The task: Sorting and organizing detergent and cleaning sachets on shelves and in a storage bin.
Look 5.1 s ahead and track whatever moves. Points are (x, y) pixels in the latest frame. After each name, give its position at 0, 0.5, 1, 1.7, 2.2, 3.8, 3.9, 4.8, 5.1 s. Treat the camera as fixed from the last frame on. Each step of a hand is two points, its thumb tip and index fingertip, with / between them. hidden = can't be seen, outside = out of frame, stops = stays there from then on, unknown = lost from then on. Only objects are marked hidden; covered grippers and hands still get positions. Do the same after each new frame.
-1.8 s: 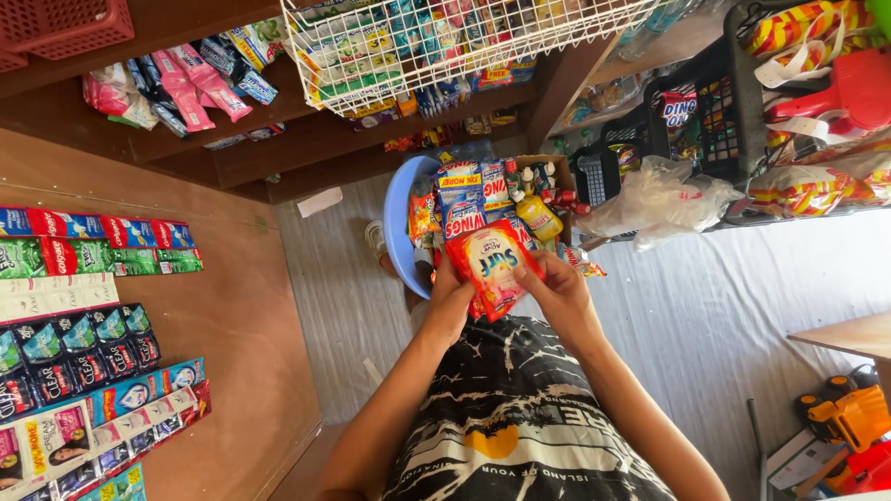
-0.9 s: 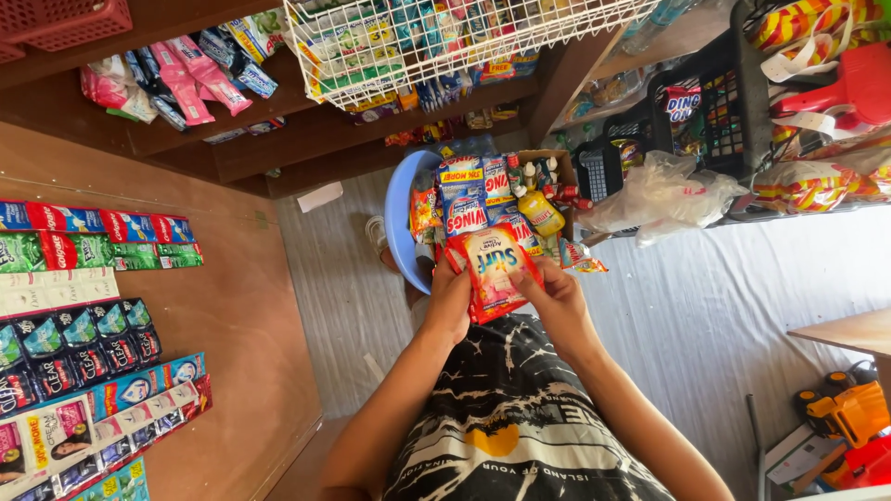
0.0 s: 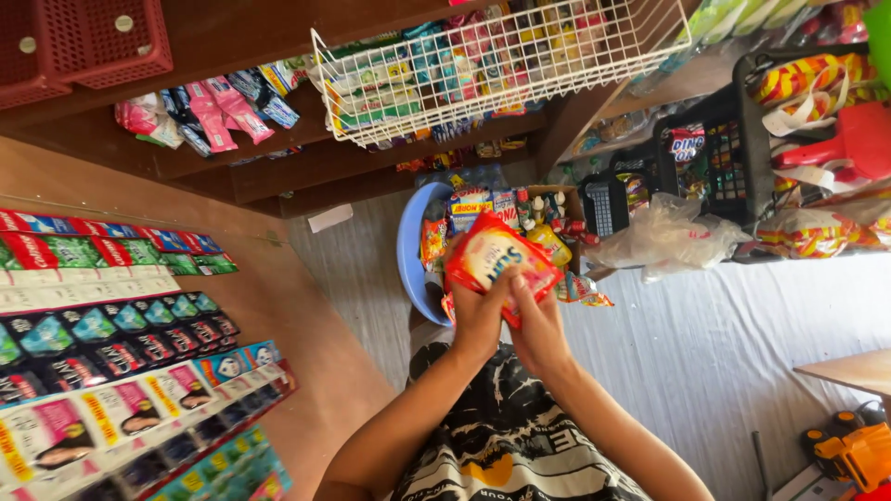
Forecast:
orange Surf detergent sachets: (501, 266) (482, 177) (426, 121) outside outside hidden hidden outside outside
left hand: (509, 270)/(472, 234) (490, 206)/(486, 119) (413, 81)/(418, 84) outside outside unknown
right hand: (520, 280)/(515, 256) (490, 200)/(499, 157) (444, 113)/(466, 70) outside outside (445, 193)/(447, 183) (446, 197)/(449, 188) (434, 195)/(435, 187) (439, 195)/(439, 198)

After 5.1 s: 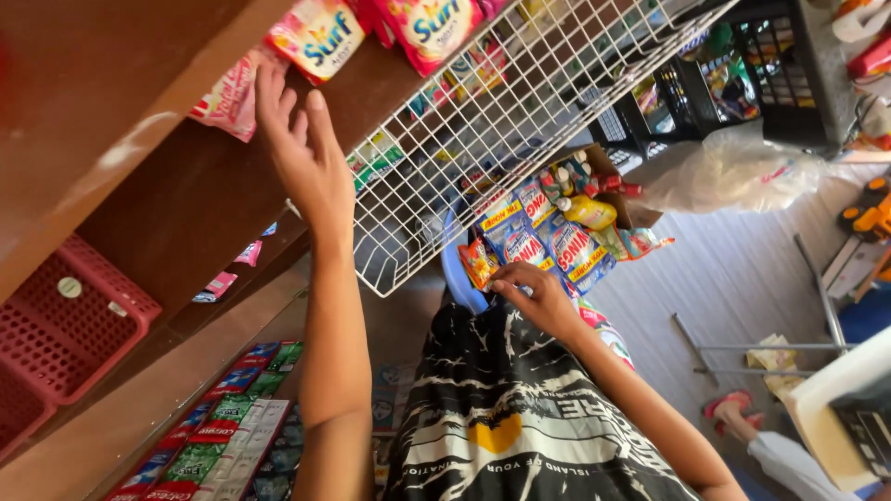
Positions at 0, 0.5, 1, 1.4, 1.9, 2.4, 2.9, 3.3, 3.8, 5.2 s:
left hand: (315, 98)/(264, 67) (424, 191)/(413, 217) (464, 212)/(461, 195) (482, 228)/(476, 209) (472, 250)/(461, 235) (490, 288)/(478, 277) (510, 289)/(499, 283) (468, 270)/(457, 256) (475, 285)/(469, 270) (524, 287)/(532, 274)
right hand: (499, 286)/(496, 283) (544, 272)/(544, 276) (564, 284)/(573, 273) (548, 285)/(559, 271) (542, 279)/(558, 262) (537, 267)/(547, 262) (534, 266)/(534, 252) (538, 275)/(538, 266) (558, 283)/(553, 283) (558, 310)/(548, 281)

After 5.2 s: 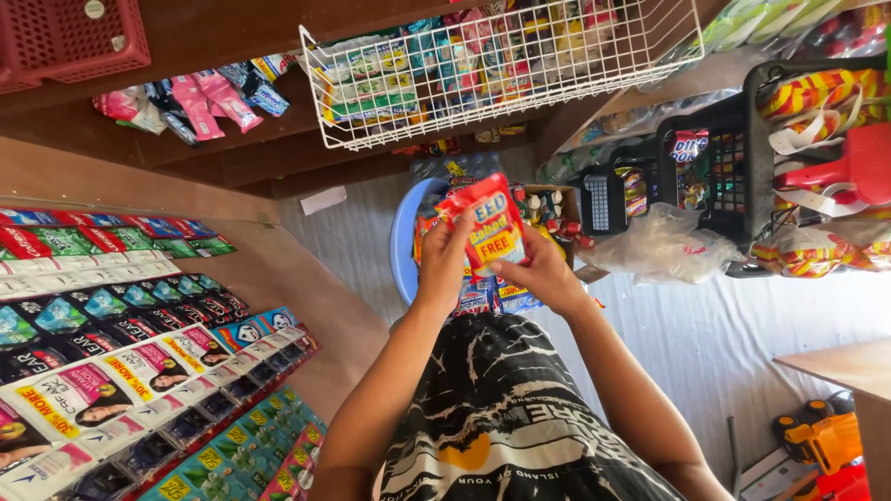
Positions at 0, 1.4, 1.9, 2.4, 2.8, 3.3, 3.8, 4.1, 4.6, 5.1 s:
red Speed Babad detergent sachets: (486, 223) (514, 233) (512, 229) (506, 240) (503, 227) (529, 180) outside outside outside hidden
left hand: (473, 220)/(485, 221) (498, 239)/(506, 221) (501, 244)/(502, 215) (500, 261)/(498, 216) (492, 240)/(479, 204) (492, 222)/(474, 176) (467, 214)/(457, 187) (461, 211)/(453, 188) (459, 210)/(451, 190) (450, 221)/(446, 208)
right hand: (495, 260)/(496, 237) (531, 196)/(535, 205) (542, 199)/(541, 210) (516, 239)/(515, 200) (514, 229)/(512, 211) (545, 170)/(548, 157) outside outside outside unknown

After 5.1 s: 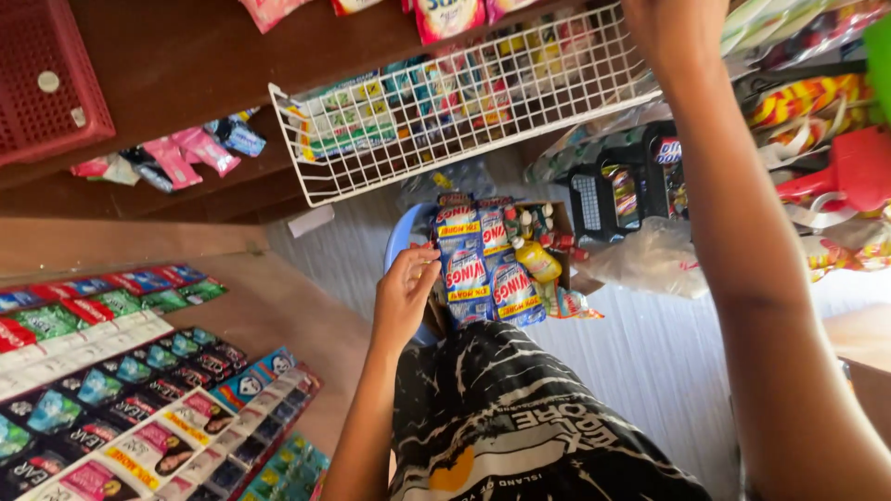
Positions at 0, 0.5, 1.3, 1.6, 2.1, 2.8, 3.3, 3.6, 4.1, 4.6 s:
blue Wings detergent sachet strip: (464, 267) (464, 267) (464, 273) (470, 279) (486, 301) (521, 328) (534, 328) (517, 335) (512, 346) (501, 335)
left hand: (436, 268)/(431, 254) (443, 292)/(437, 285) (466, 295)/(447, 291) (468, 294)/(461, 288) (478, 289)/(482, 278) (464, 314)/(483, 314) (506, 402)/(513, 356) (504, 391)/(511, 357) (507, 389)/(513, 353) (494, 344)/(502, 312)

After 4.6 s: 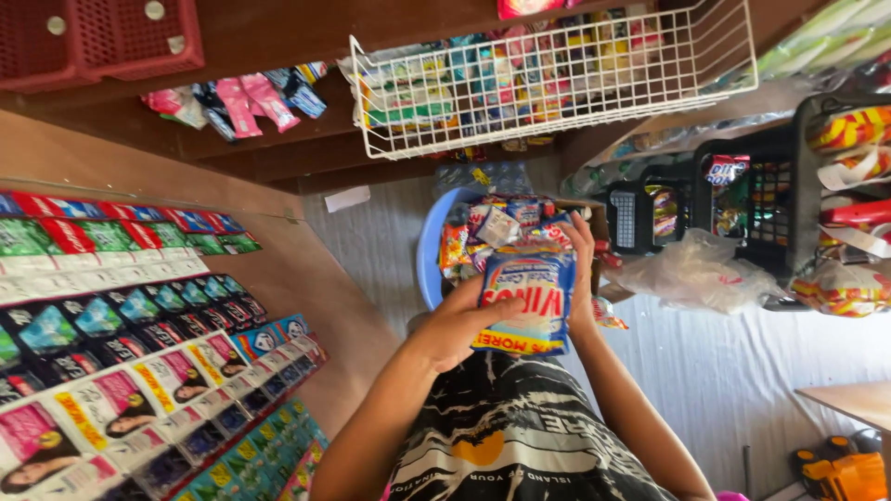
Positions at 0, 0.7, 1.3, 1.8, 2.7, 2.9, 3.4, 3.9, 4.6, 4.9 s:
blue Wings detergent sachet strip: (526, 299) (592, 289) (622, 243) (571, 238) (569, 239) (579, 240) (566, 218) (527, 222) (516, 262) (516, 262)
left hand: (519, 304)/(530, 279) (601, 288)/(598, 266) (633, 247)/(609, 218) (579, 234)/(555, 213) (578, 248)/(529, 227) (575, 247)/(544, 225) (591, 236)/(562, 203) (521, 213)/(482, 184) (471, 248)/(462, 234) (473, 250)/(461, 235)
right hand: (539, 264)/(571, 225) (581, 247)/(568, 235) (621, 270)/(605, 250) (586, 286)/(574, 272) (593, 262)/(580, 255) (597, 261)/(585, 251) (579, 282)/(572, 249) (603, 295)/(592, 279) (593, 302)/(585, 290) (590, 297)/(580, 286)

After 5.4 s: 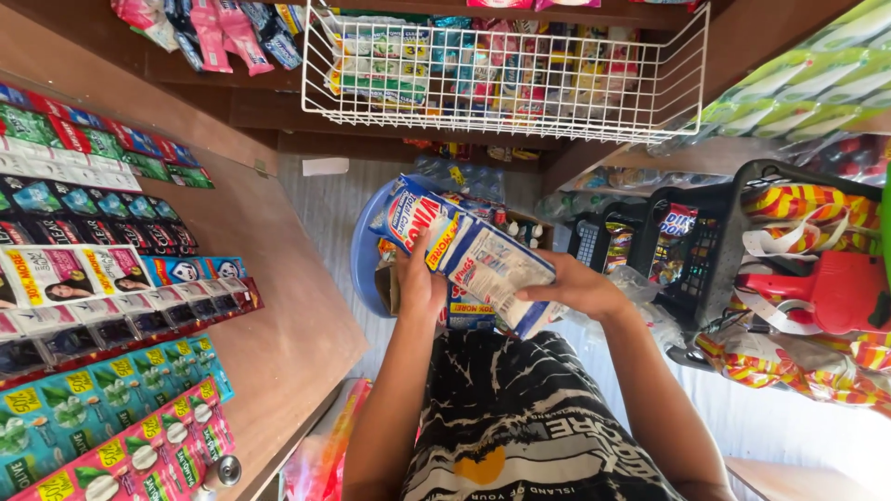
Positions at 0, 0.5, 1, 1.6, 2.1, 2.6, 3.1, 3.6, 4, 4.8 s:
blue Wings detergent sachet strip: (464, 253) (450, 243) (463, 252) (487, 287) (479, 272) (480, 278) (472, 264) (411, 227) (416, 228) (392, 191)
left hand: (421, 230)/(417, 218) (424, 230)/(407, 212) (453, 214)/(432, 193) (459, 287)/(473, 273) (447, 271)/(446, 255) (459, 271)/(457, 251) (477, 272)/(447, 235) (347, 198)/(345, 192) (369, 200)/(386, 193) (343, 144)/(334, 145)
right hand: (518, 294)/(511, 261) (510, 298)/(504, 283) (503, 307)/(494, 294) (511, 302)/(496, 287) (499, 315)/(494, 277) (493, 326)/(488, 278) (493, 326)/(489, 297) (473, 271)/(483, 242) (446, 243)/(458, 197) (431, 258)/(440, 241)

